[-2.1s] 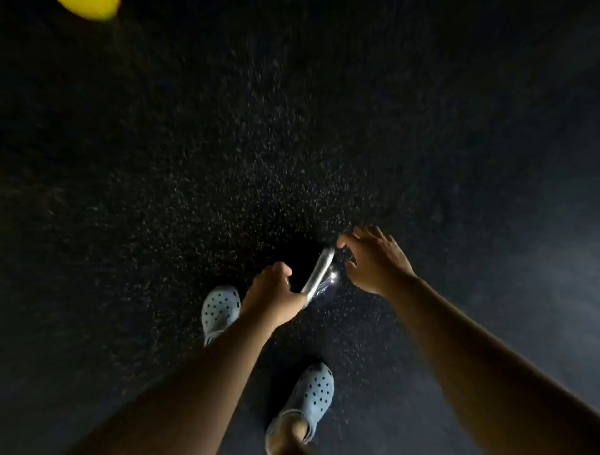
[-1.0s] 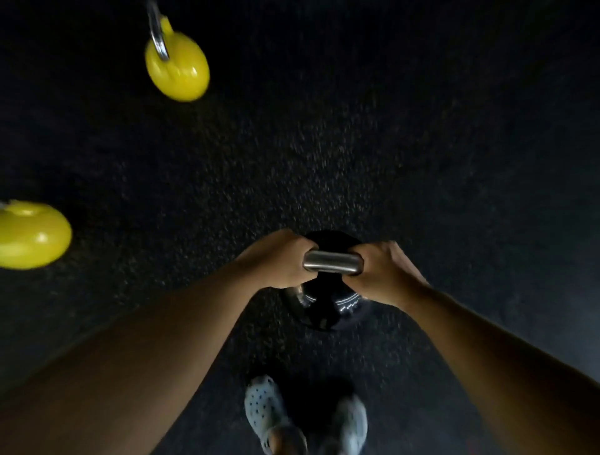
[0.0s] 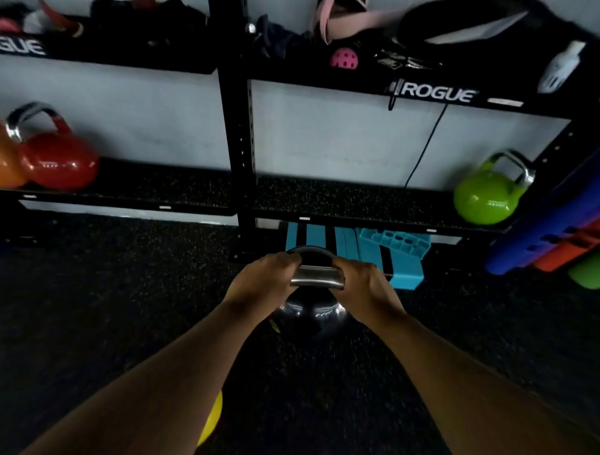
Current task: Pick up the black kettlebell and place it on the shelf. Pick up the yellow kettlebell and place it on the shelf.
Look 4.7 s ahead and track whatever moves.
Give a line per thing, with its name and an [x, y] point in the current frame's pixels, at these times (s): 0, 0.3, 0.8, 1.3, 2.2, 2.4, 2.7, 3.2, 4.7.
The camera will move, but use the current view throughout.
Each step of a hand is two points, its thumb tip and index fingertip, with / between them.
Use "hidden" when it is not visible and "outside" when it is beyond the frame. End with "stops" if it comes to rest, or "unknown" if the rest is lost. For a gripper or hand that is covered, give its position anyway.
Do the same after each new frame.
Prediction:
black kettlebell: [312, 300] [312, 220] [312, 179] [313, 178] [313, 171] stops
yellow kettlebell: [210, 415] [210, 415] [210, 415] [210, 415] [210, 415] [210, 415] [210, 415] [191, 404] [133, 236]
left hand: [299, 270]/[297, 269] [303, 194]/[311, 179] [304, 155]/[305, 148] [305, 148]/[304, 143] [258, 186]/[248, 173] [210, 244]/[197, 235] [149, 368]/[124, 372] [183, 426]/[161, 430] [100, 219]/[94, 222]
right hand: [325, 273]/[323, 269] [321, 197]/[318, 190] [323, 161]/[319, 150] [323, 148]/[326, 146] [278, 164]/[265, 151] [232, 203]/[216, 194] [171, 294]/[158, 294] [187, 374]/[176, 376] [133, 208]/[140, 209]

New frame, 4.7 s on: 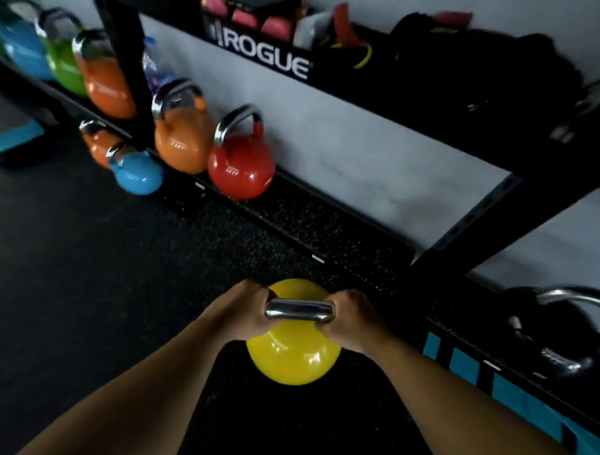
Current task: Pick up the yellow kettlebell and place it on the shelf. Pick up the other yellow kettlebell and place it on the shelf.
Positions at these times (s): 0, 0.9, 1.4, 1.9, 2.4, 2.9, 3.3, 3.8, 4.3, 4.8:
yellow kettlebell: [294, 333] [370, 236] [374, 234] [373, 231] stops
yellow kettlebell: outside outside outside outside outside outside outside outside outside [71, 403]
left hand: [277, 318]/[268, 317] [361, 210]/[362, 207] [382, 195]/[378, 186] [346, 205]/[351, 179] [171, 243]/[176, 233] outside outside outside outside outside
right hand: [321, 322]/[324, 318] [395, 228]/[402, 219] [416, 207]/[422, 204] [388, 206]/[392, 184] [241, 218]/[237, 209] outside outside outside outside [26, 411]/[44, 398]

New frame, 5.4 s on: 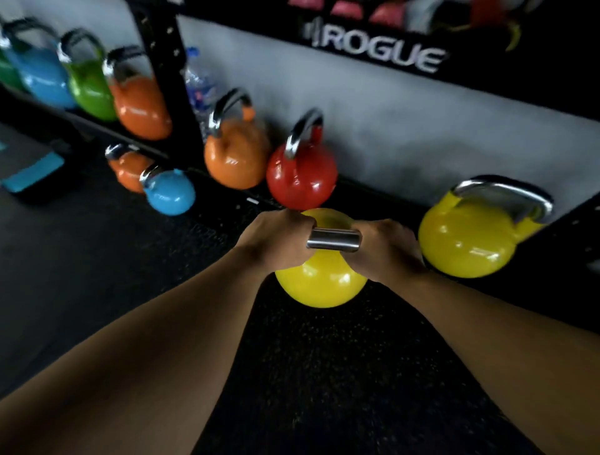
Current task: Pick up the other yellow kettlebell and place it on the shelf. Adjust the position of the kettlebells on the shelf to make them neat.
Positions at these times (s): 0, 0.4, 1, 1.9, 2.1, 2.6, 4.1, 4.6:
yellow kettlebell: [322, 261] [369, 238] [371, 214] [360, 212] stops
left hand: [310, 244]/[301, 242] [368, 196]/[369, 184] [374, 167]/[376, 157] [423, 172]/[448, 161] [494, 206]/[514, 203] outside outside outside
right hand: [345, 247]/[352, 239] [406, 202]/[409, 192] [407, 174]/[407, 167] [486, 190]/[485, 181] [593, 242]/[584, 234] outside outside outside

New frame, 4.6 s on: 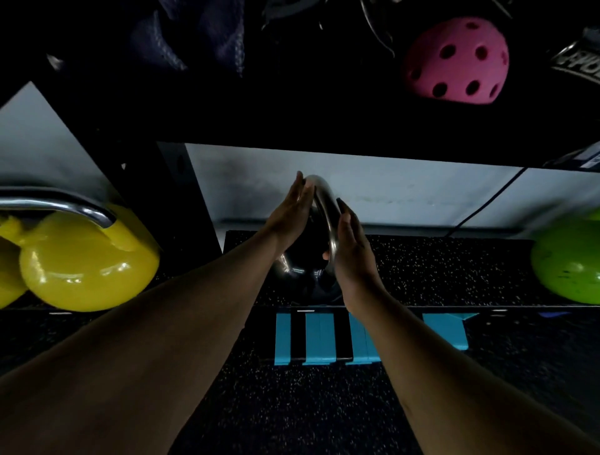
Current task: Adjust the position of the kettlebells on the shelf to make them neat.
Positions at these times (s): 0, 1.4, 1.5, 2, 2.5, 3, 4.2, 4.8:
left hand: [309, 185]/[300, 170] [303, 180]/[305, 178] [306, 192]/[307, 193] [206, 289]/[208, 288] outside/[13, 260] outside [41, 178]/[51, 164] [55, 173]/[81, 166]
right hand: [345, 215]/[337, 200] [325, 218]/[326, 199] [320, 215]/[321, 201] [251, 245]/[255, 235] [53, 256]/[62, 245] [23, 203]/[73, 193] [28, 206]/[28, 208] [22, 207]/[45, 207]

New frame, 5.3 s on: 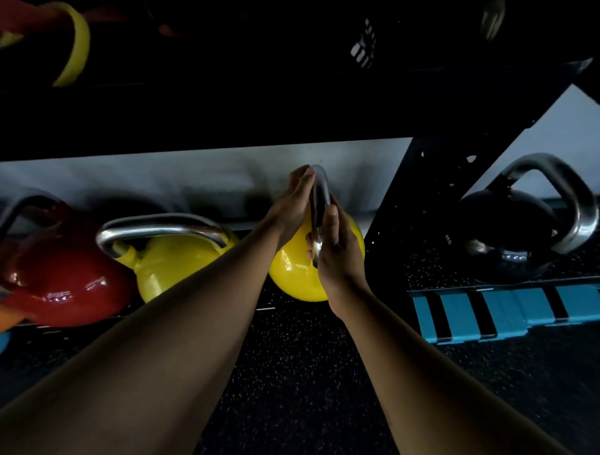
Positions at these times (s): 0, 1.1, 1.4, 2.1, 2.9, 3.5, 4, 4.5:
yellow kettlebell: [180, 263] [180, 263] [208, 266] [219, 267] [217, 261] stops
left hand: [309, 174]/[312, 169] [243, 216]/[239, 191] [140, 223]/[134, 211] [127, 206]/[125, 207] [153, 183]/[176, 182] [149, 185]/[167, 179] [149, 184]/[175, 185] [148, 183]/[176, 186]
right hand: [331, 208]/[322, 195] [310, 210]/[321, 186] [201, 212]/[218, 183] [148, 227]/[181, 236] [149, 222]/[152, 212] [138, 220]/[145, 203] [144, 223]/[162, 204] [145, 224]/[161, 205]

